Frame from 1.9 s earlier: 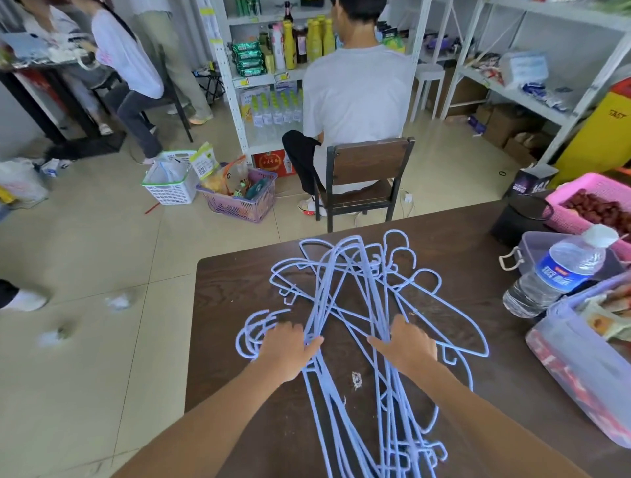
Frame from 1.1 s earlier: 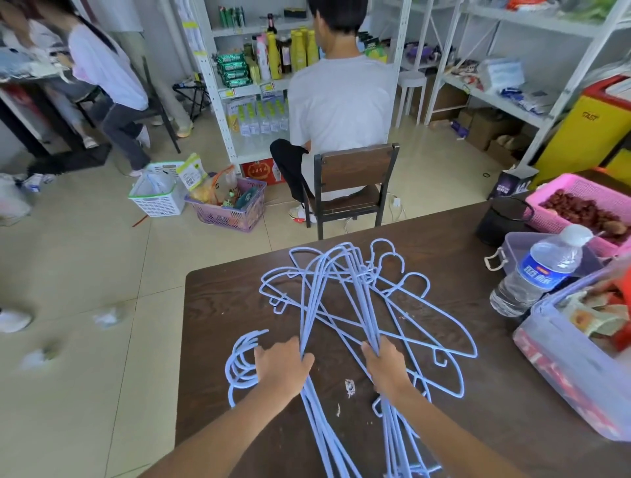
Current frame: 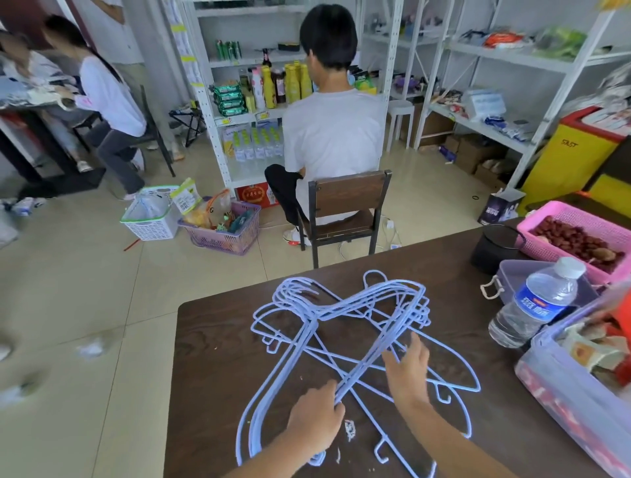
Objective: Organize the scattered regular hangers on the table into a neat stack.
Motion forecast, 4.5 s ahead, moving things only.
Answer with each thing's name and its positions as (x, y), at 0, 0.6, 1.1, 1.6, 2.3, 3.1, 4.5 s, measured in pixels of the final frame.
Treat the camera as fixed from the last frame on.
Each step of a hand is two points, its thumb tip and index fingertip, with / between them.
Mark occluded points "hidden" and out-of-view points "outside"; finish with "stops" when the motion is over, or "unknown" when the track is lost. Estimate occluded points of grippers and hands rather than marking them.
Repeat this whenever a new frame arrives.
bunch of light blue plastic hangers: (330, 355) (365, 312) (377, 340) (359, 368) (338, 431) (320, 469) (296, 398)
left hand: (342, 394)/(335, 391) (311, 333)/(304, 318) (313, 366)/(324, 333) (304, 393)/(308, 383) (291, 398)/(286, 365) (254, 435)/(257, 421) (240, 422)/(247, 383)
right hand: (382, 348)/(405, 330) (385, 368)/(389, 355) (368, 397)/(384, 358) (370, 414)/(380, 385) (375, 407)/(385, 374) (362, 467)/(366, 445) (360, 437)/(345, 387)

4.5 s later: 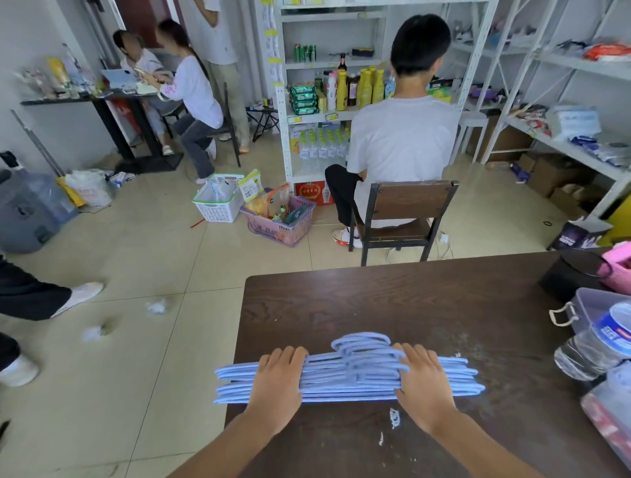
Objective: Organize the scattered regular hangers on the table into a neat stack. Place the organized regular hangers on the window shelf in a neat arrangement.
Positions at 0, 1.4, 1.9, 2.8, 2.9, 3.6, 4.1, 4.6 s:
bunch of light blue plastic hangers: (350, 375) (347, 359) (351, 360) (349, 360) (349, 355) (275, 287) outside hidden
left hand: (298, 383)/(307, 351) (347, 355)/(336, 322) (300, 383)/(285, 337) (276, 362)/(255, 369) (278, 358)/(259, 343) (187, 291)/(145, 316) unknown
right hand: (408, 424)/(398, 375) (335, 363)/(345, 324) (397, 357)/(406, 337) (407, 338)/(427, 350) (407, 329)/(427, 344) (325, 255)/(370, 256) outside/(41, 404) unknown

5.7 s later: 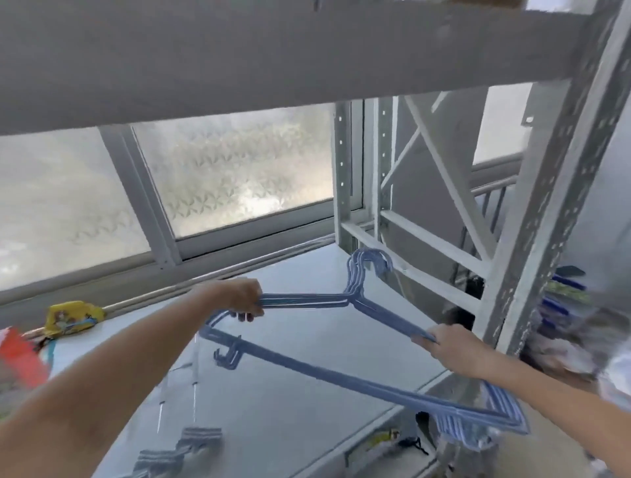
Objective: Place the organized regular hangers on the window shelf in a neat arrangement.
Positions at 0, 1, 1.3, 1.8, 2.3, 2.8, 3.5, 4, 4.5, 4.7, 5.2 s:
bunch of light blue plastic hangers: (353, 337) (319, 329) (316, 331) (313, 334) (314, 329) (309, 320) (309, 324) (307, 318) (305, 317) (306, 318) (307, 328)
left hand: (258, 312)/(249, 319) (270, 314)/(248, 310) (282, 325)/(292, 326) (274, 325)/(303, 325) (265, 322)/(256, 325) (276, 311)/(254, 307) (274, 317)/(252, 310) (265, 317)/(260, 310) (263, 314)/(255, 306) (261, 315)/(254, 309) (264, 302)/(252, 313)
right hand: (410, 335)/(437, 351) (347, 315)/(370, 336) (344, 308)/(324, 328) (338, 312)/(315, 323) (354, 292)/(341, 301) (310, 282)/(306, 282) (311, 282)/(304, 284) (313, 286)/(307, 284) (309, 283)/(305, 281) (307, 284)/(302, 286) (296, 281)/(307, 282)

